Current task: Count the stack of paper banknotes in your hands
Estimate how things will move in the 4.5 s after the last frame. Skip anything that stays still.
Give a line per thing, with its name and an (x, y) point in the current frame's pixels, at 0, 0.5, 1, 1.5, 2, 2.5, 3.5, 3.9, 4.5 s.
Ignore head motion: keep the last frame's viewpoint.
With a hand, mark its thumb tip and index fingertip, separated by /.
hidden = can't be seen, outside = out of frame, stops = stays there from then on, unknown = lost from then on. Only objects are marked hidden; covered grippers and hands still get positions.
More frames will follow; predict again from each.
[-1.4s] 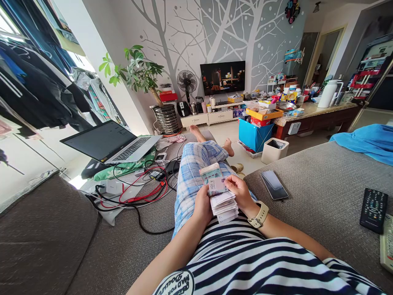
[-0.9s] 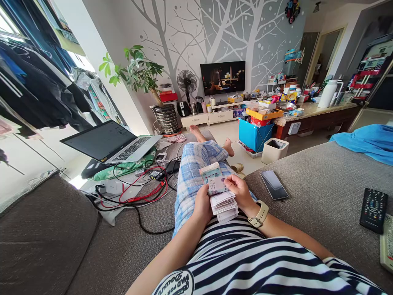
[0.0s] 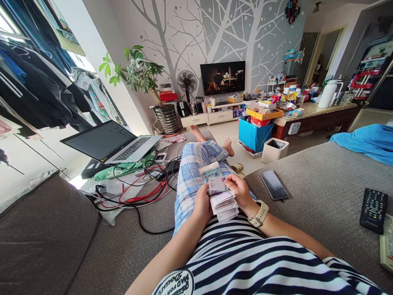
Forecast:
right hand: (225, 180)/(226, 186) (224, 181)/(225, 186) (225, 181)/(225, 186) (227, 180)/(229, 188) (223, 182)/(227, 189) (222, 184)/(229, 177) (224, 185)/(230, 189) stops

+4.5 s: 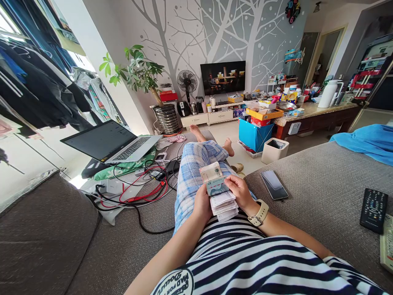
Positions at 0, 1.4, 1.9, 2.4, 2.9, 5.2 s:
right hand: (225, 180)/(228, 189) (225, 181)/(228, 188) (226, 181)/(227, 187) (227, 178)/(228, 185) (226, 177)/(229, 179) (225, 180)/(230, 190)

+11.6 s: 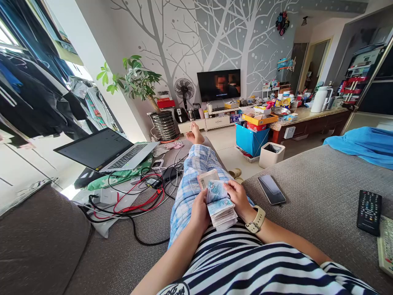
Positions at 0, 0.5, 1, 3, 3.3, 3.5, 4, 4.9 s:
right hand: (224, 184)/(228, 194) (224, 185)/(224, 192) (224, 185)/(223, 191) (223, 184)/(228, 185) (224, 184)/(228, 192) (225, 183)/(228, 192) (225, 185)/(225, 192) (225, 185)/(224, 192)

